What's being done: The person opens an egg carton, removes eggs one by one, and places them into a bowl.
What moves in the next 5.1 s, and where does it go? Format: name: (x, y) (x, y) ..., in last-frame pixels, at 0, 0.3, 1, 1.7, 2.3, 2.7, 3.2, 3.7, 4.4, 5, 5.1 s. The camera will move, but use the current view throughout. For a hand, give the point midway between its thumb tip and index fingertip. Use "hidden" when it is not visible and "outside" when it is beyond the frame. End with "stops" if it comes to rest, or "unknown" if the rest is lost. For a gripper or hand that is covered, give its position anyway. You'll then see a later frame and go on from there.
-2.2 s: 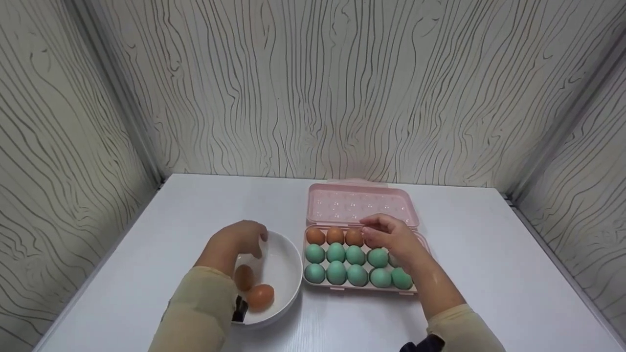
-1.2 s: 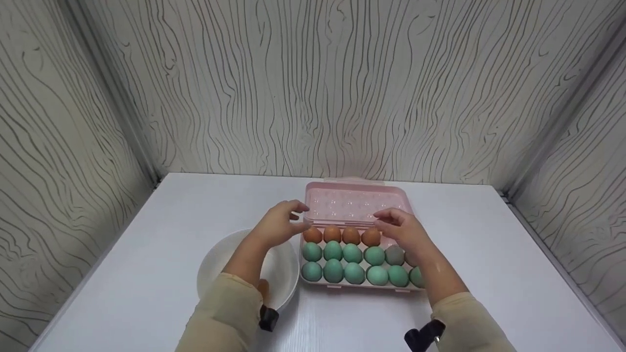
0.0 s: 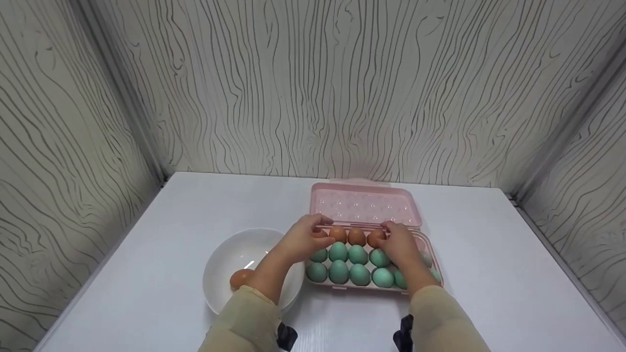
brown egg: (376, 239) (376, 238) (374, 237) (383, 230) (384, 217) (369, 225) (354, 232) (348, 235) (322, 234) (292, 227) (288, 227)
left hand: (343, 240) (342, 240) (342, 242) (344, 240) (348, 237) (356, 237) (362, 242) (361, 246) (335, 243) (306, 236) (302, 237)
right hand: (386, 239) (382, 243) (379, 243) (389, 235) (393, 222) (378, 229) (364, 237) (359, 242) (368, 244) (373, 246) (374, 246)

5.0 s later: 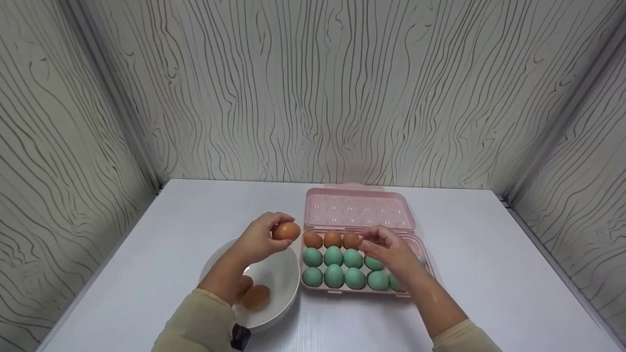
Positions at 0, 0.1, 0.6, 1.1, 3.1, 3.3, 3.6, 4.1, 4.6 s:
brown egg: (287, 232) (283, 232) (282, 244) (278, 247) (257, 275) stops
left hand: (301, 241) (298, 241) (296, 254) (290, 257) (273, 271) (277, 268) (286, 255) (303, 229) (311, 225)
right hand: (368, 249) (368, 249) (369, 248) (369, 249) (374, 247) (375, 246) (376, 243) (378, 239) (375, 238)

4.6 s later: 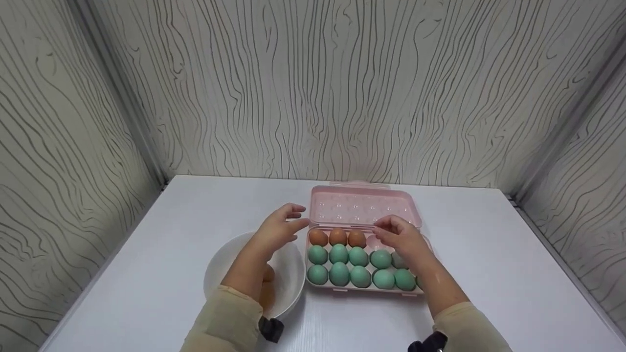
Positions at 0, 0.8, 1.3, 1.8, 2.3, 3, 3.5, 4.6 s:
brown egg: (357, 240) (357, 240) (353, 235) (353, 236) (353, 237) (356, 224) (353, 221) (339, 229)
left hand: (316, 223) (327, 232) (333, 238) (336, 242) (337, 244) (335, 243) (337, 242) (352, 239)
right hand: (381, 236) (365, 232) (356, 240) (359, 247) (362, 239) (362, 232) (359, 229) (346, 238)

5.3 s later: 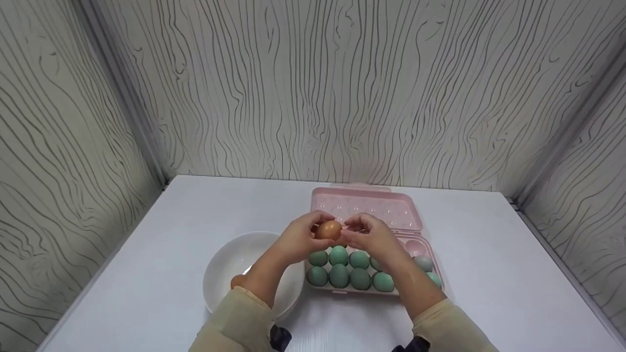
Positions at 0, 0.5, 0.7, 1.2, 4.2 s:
brown egg: (330, 231) (306, 226) (298, 225) (286, 235) (267, 266)
left hand: (343, 241) (320, 236) (310, 235) (299, 246) (289, 256)

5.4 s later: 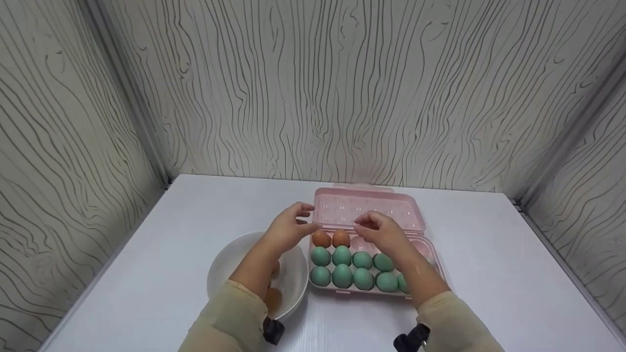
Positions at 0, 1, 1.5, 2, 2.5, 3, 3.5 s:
brown egg: (341, 240) (340, 236) (335, 238) (337, 233) (339, 228) (341, 221) (331, 225)
left hand: (326, 225) (335, 235) (337, 237) (334, 238) (334, 237) stops
right hand: (361, 234) (346, 240) (342, 252) (344, 249) (346, 233) (348, 224) (340, 228)

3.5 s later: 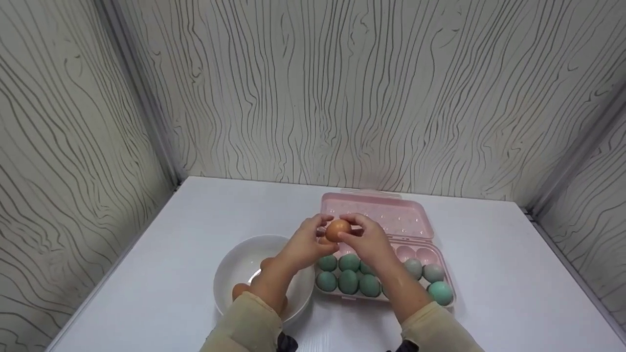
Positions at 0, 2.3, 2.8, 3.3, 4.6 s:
left hand: (345, 241) (311, 280) unknown
right hand: (347, 234) (360, 237) (359, 239) (367, 240) (454, 274)

